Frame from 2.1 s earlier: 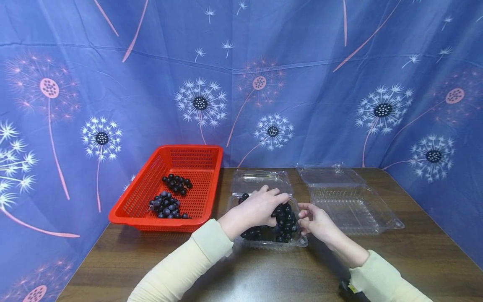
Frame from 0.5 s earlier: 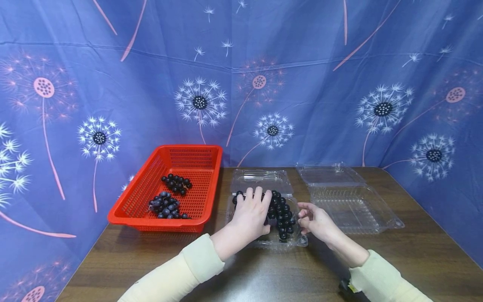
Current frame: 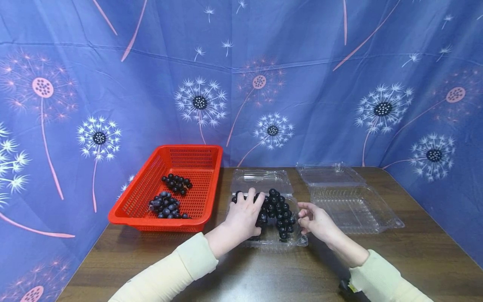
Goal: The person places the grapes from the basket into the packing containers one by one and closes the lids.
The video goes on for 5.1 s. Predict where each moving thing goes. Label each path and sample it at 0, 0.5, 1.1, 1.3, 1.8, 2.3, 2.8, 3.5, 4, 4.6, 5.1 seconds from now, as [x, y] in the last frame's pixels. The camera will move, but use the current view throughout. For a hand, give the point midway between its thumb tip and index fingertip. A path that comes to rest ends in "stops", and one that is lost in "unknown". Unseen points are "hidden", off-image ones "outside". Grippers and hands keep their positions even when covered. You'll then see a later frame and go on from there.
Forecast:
right hand: [304, 215] [304, 215] [305, 216] [305, 215] [304, 215] [304, 215] [304, 215] [305, 217] [308, 218] [309, 204] [304, 188]

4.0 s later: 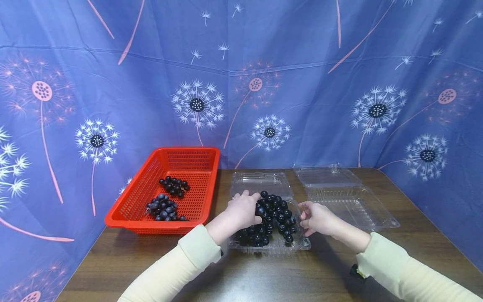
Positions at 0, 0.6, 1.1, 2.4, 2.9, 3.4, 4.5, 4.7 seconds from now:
left hand: [265, 210] [262, 209] [255, 216] [245, 247] [242, 252] stops
right hand: [306, 218] [306, 205] [301, 189] [297, 178] [293, 182] [296, 186] [295, 183] [296, 181]

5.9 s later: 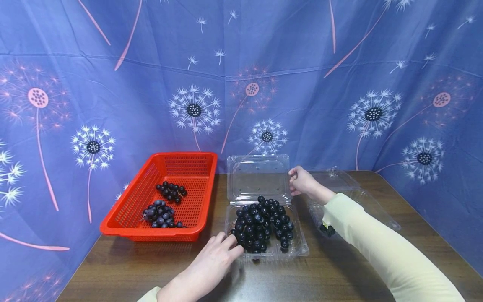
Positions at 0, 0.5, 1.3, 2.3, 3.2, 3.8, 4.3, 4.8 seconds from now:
clear plastic clamshell container: [263, 210] [264, 209] [264, 209] [265, 213] [265, 216] [265, 218] [266, 221] [266, 222]
left hand: [238, 259] [238, 259] [238, 259] [237, 259] [237, 259] [239, 239] [238, 213] [244, 204]
right hand: [297, 181] [297, 180] [299, 182] [303, 187] [306, 193] [307, 196] [307, 199] [307, 201]

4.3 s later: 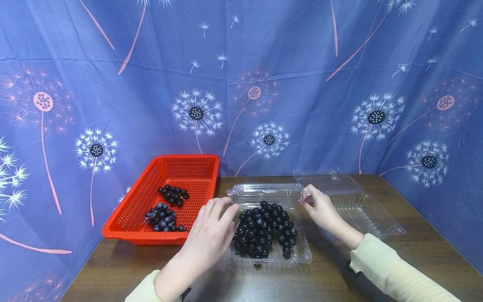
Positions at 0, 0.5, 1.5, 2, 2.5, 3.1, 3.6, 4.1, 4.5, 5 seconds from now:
left hand: [240, 216] [246, 207] [250, 214] [249, 218] [248, 223] [249, 232] [249, 241] [249, 247] [248, 250] [248, 252]
right hand: [310, 202] [310, 205] [312, 210] [313, 211] [312, 212] [313, 214] [315, 221] [316, 228] [316, 232] [314, 240]

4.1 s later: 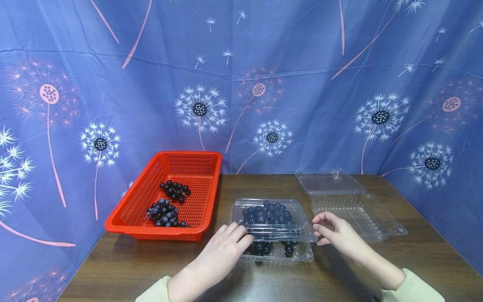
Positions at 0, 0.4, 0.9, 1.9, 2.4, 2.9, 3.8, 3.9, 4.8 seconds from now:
left hand: [251, 244] [250, 246] [251, 249] [252, 255] [252, 258] [251, 260] [253, 263] [253, 263] [236, 256]
right hand: [319, 227] [318, 230] [316, 239] [313, 244] stops

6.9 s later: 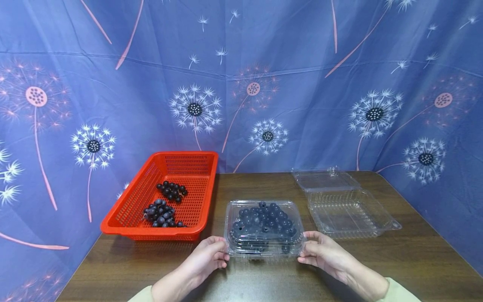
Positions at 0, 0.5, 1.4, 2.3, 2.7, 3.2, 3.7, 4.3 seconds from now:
clear plastic clamshell container: [264, 228] [263, 228] [264, 229] [264, 229] [264, 227] [264, 223] [265, 220] [265, 216]
bunch of black grapes: [263, 226] [263, 226] [263, 226] [263, 226] [263, 225] [262, 221] [263, 218] [263, 214]
left hand: [231, 248] [233, 249] [233, 250] [234, 250] [233, 248] [234, 245] [235, 239] [237, 234]
right hand: [310, 245] [310, 244] [309, 251] [310, 249] [309, 247] [308, 242] [307, 236] [307, 232]

